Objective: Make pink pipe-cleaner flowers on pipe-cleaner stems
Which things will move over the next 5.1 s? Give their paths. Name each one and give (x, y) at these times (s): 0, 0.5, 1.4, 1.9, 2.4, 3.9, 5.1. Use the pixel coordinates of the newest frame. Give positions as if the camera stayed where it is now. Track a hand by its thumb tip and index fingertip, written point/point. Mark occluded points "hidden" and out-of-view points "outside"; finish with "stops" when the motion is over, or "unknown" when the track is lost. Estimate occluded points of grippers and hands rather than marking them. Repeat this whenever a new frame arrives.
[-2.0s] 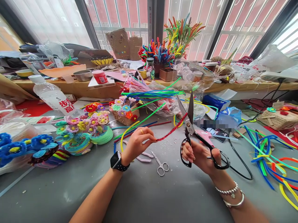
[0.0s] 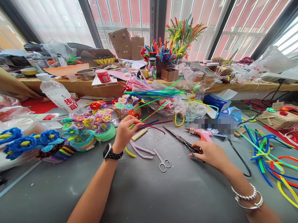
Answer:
red pipe-cleaner piece: (153, 128) (161, 126) (168, 130) (167, 140) (164, 140) (162, 141) (143, 128)
red pipe-cleaner piece: (151, 115) (161, 109) (151, 127) stops
left hand: (143, 124)/(142, 125) (150, 128)/(149, 130) (159, 136)/(159, 136) (158, 135)/(158, 130) (159, 135)/(159, 131) (162, 142)/(165, 141) (144, 128)/(147, 130)
right hand: (192, 154)/(192, 150) (173, 124)/(169, 126) (181, 123)/(178, 122) (168, 133)/(168, 131) (166, 137)/(163, 137) (164, 141)/(163, 140) (153, 155)/(152, 155)

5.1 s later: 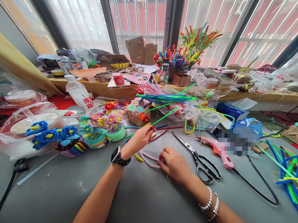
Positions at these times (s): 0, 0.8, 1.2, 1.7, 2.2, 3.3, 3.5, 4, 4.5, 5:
red pipe-cleaner piece: (153, 132) (157, 140) (160, 144) (161, 142) (159, 141) (158, 139) (158, 138) (159, 138) (163, 136) (169, 141)
pink pipe-cleaner piece: (149, 164) (170, 139) (178, 138) (180, 144) (173, 143) (171, 141) (171, 141) (173, 140) (168, 148) (170, 146)
left hand: (154, 132)/(156, 134) (163, 143)/(161, 146) (170, 147)/(166, 149) (168, 145)/(168, 146) (168, 143)/(168, 140) (167, 141)/(166, 141) (167, 139)/(166, 140) (168, 140)/(167, 142) (166, 138)/(170, 138) (171, 143)/(171, 143)
right hand: (161, 161)/(160, 161) (180, 139)/(180, 134) (180, 138)/(178, 139) (180, 137)/(179, 138) (176, 143)/(175, 144) (172, 147)/(170, 140) (173, 147)/(170, 138) (178, 141)/(175, 140) (175, 148)/(176, 147) (175, 146)/(174, 142)

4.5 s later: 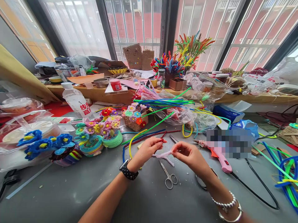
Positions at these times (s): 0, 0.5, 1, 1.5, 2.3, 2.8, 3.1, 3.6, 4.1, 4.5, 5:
red pipe-cleaner piece: (161, 141) (166, 146) (168, 148) (167, 152) (168, 154) (173, 159) (172, 156) (172, 156) (173, 156) (172, 155) (172, 154)
pink pipe-cleaner piece: (164, 154) (166, 152) (167, 153) (168, 154) (170, 155) (172, 153) stops
left hand: (164, 144)/(167, 143) (168, 149)/(169, 149) (169, 149)/(171, 148) (170, 149)/(170, 146) (171, 150)/(171, 150) (173, 153)/(171, 149) (172, 151)/(171, 149) (172, 150)/(169, 149) (173, 151)/(169, 152) (173, 152)/(169, 152) (174, 154)/(169, 153)
right hand: (172, 153)/(173, 153) (172, 151)/(172, 148) (172, 150)/(174, 144) (173, 149)/(174, 145) (172, 149)/(171, 146) (175, 147)/(175, 146) (174, 148)/(172, 147) (172, 151)/(171, 148) (173, 149)/(171, 147) stops

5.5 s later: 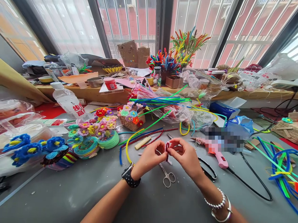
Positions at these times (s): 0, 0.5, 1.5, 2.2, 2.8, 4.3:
red pipe-cleaner piece: (167, 152) (167, 151) (169, 152) (146, 134) (155, 139) (157, 137)
pink pipe-cleaner piece: (167, 149) (166, 148) (168, 151) (147, 132) (154, 137) (156, 136)
pink pipe-cleaner piece: (169, 162) (169, 162) hidden (153, 155) (164, 148) (171, 148)
left hand: (169, 153)/(168, 153) (170, 153)/(168, 152) (171, 154)/(172, 153) (152, 135)/(151, 135) (159, 144)/(156, 142) (163, 143)/(160, 138)
right hand: (169, 149)/(169, 144) (170, 148)/(169, 147) (173, 147)/(168, 143) (166, 156)/(167, 155) (172, 149)/(172, 146) (176, 143)/(176, 141)

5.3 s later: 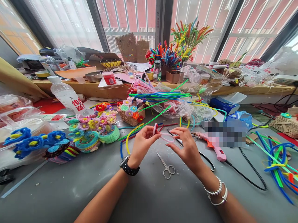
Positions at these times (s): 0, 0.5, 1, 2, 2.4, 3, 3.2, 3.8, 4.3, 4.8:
red pipe-cleaner piece: (156, 130) (154, 132) (152, 130) (164, 140) (166, 142) (164, 141) (158, 135) (160, 136) (168, 142) (160, 134)
pink pipe-cleaner piece: (155, 129) (153, 131) (151, 130) (164, 139) (165, 141) (163, 141) (157, 135) (158, 136) (166, 141) (160, 132)
pink pipe-cleaner piece: (168, 138) (165, 139) (165, 136) (169, 140) (168, 141) (166, 141) (160, 135) (161, 136) (169, 141) (162, 133)
left hand: (162, 135)/(158, 132) (161, 135)/(157, 133) (160, 134)/(155, 132) (169, 144)/(166, 142) (170, 145)/(169, 144) (167, 139)/(169, 142) (160, 132)/(163, 133) (161, 134)/(165, 134) (171, 142)/(173, 142) (163, 136)/(163, 136)
right hand: (169, 143)/(169, 133) (169, 144)/(166, 139) (171, 140)/(168, 137) (172, 140)/(170, 140) (171, 141)/(170, 137) (172, 138)/(169, 136) (166, 142)/(165, 143) (167, 141)/(164, 150) (173, 138)/(170, 137) (174, 137)/(171, 135)

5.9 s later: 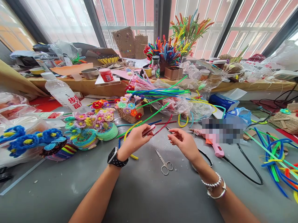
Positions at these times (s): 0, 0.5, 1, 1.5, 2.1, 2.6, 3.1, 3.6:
red pipe-cleaner piece: (149, 130) (157, 134) (155, 132) (156, 132) (154, 131) (159, 136) (160, 139) (162, 139)
red pipe-cleaner piece: (163, 126) (173, 129) (169, 124) (163, 138) (163, 133) stops
pink pipe-cleaner piece: (149, 129) (156, 133) (154, 131) (156, 131) (153, 131) (158, 136) (159, 138) (161, 139)
pink pipe-cleaner piece: (150, 131) (157, 135) (156, 133) (157, 133) (155, 132) (160, 137) (161, 138) (163, 139)
left hand: (152, 135)/(153, 133) (162, 141)/(161, 136) (160, 137)/(159, 135) (161, 137)/(160, 135) (158, 132)/(159, 134) (162, 136)/(164, 139) (165, 138)/(165, 142) (165, 140)/(167, 144)
right hand: (169, 136)/(169, 132) (170, 134)/(170, 135) (176, 130)/(174, 129) (168, 138)/(166, 139) (169, 137)/(168, 138) (171, 138)/(170, 140) (168, 139)/(167, 134) (170, 139)/(165, 133)

